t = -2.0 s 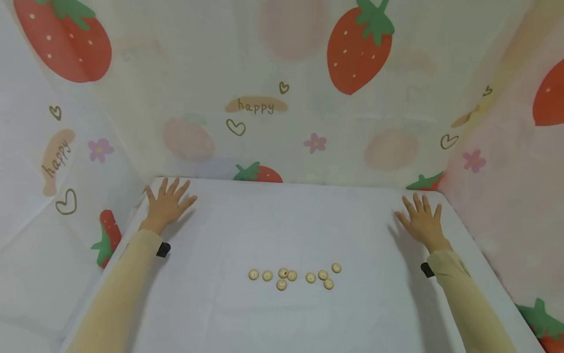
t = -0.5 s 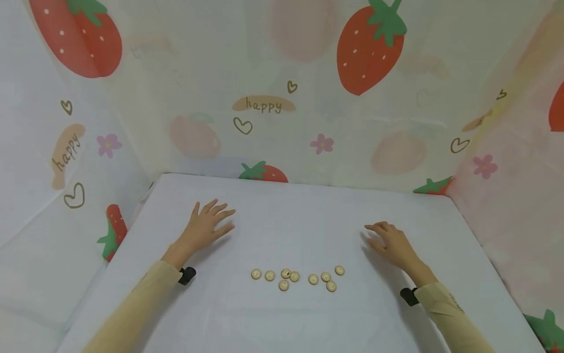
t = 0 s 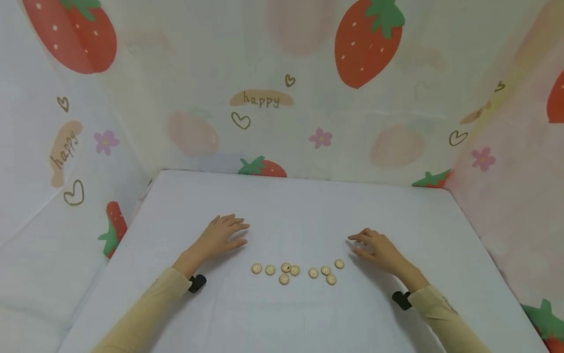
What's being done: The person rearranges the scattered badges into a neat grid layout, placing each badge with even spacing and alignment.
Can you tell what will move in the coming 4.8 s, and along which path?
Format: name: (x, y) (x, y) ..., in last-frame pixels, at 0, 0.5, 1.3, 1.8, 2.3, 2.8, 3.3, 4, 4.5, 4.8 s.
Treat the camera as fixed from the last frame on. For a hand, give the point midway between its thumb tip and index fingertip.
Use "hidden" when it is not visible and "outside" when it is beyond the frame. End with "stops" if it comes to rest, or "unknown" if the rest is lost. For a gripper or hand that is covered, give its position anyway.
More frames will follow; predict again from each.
round wooden badge: (256, 268) (256, 268) (257, 268) (256, 267) (253, 259) (250, 242) (247, 227) (241, 216) (240, 211) (241, 208)
left hand: (247, 230) (255, 246) (256, 261) (255, 262) (253, 253) (250, 238) (247, 224) (241, 214) (241, 208) (243, 206)
right hand: (343, 240) (334, 254) (331, 258) stops

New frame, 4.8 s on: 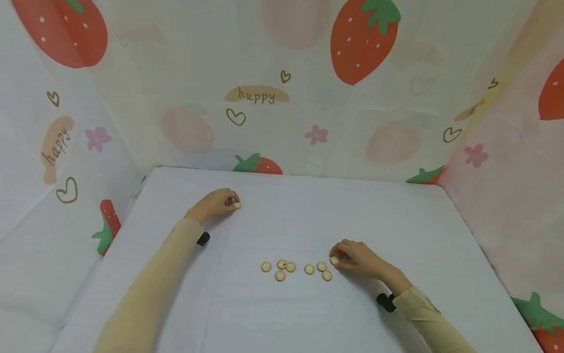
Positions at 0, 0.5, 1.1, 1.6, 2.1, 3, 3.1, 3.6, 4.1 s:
left hand: (239, 203) (238, 202) (238, 202) (240, 202) (240, 202) (237, 202) (237, 203) (243, 216) (254, 237)

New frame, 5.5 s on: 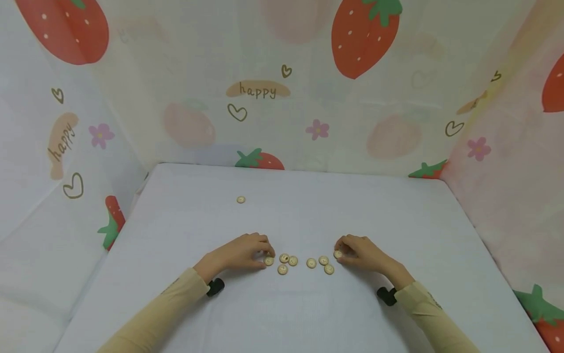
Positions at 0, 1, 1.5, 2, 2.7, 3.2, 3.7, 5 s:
round wooden badge: (269, 261) (268, 260) (266, 252) (263, 241) (262, 225) (260, 212) (258, 204) (260, 201)
left hand: (267, 256) (267, 256) (266, 248) (263, 237) (261, 222) (260, 210) (259, 202) (261, 199)

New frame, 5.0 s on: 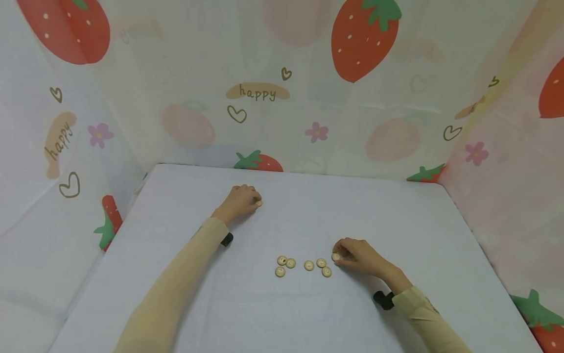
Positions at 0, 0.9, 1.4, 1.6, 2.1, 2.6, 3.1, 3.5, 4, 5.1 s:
round wooden badge with dark spot: (281, 260) (281, 260) (281, 260) (281, 260) (281, 260) (281, 260) (282, 260) (282, 260) (280, 258) (277, 237)
left hand: (259, 201) (259, 207) (264, 221) (268, 230) (276, 244) (280, 254) (279, 255) (281, 256) (278, 255) (276, 234)

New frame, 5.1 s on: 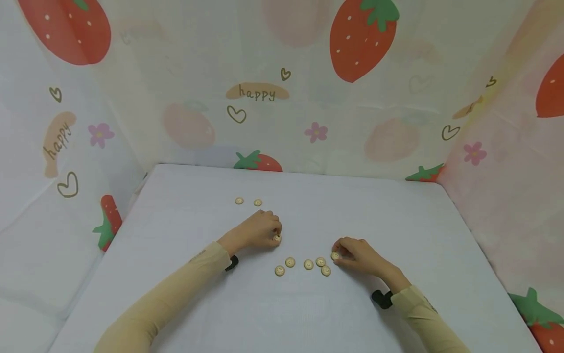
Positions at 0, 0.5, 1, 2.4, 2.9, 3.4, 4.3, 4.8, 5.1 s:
round wooden badge with dark spot: (277, 237) (276, 222) (276, 212) (278, 206) stops
left hand: (275, 234) (274, 219) (274, 209) (275, 202) (274, 201) (275, 200) (276, 215) (277, 231) (276, 240)

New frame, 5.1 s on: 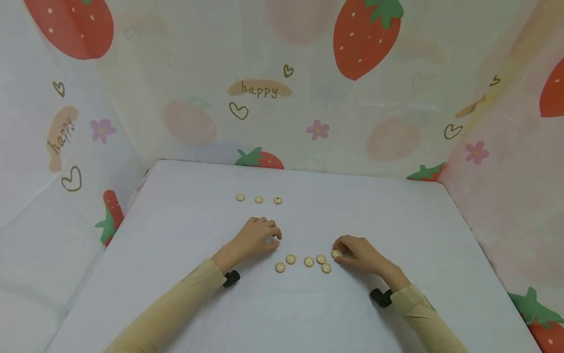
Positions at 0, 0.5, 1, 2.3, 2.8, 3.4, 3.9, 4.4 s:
round wooden badge: (280, 267) (280, 267) (280, 267) (278, 261) (277, 247) (277, 232) (276, 222) (277, 215)
left hand: (277, 237) (276, 254) (277, 260) (276, 254) (275, 241) (275, 228) (274, 218) (274, 211)

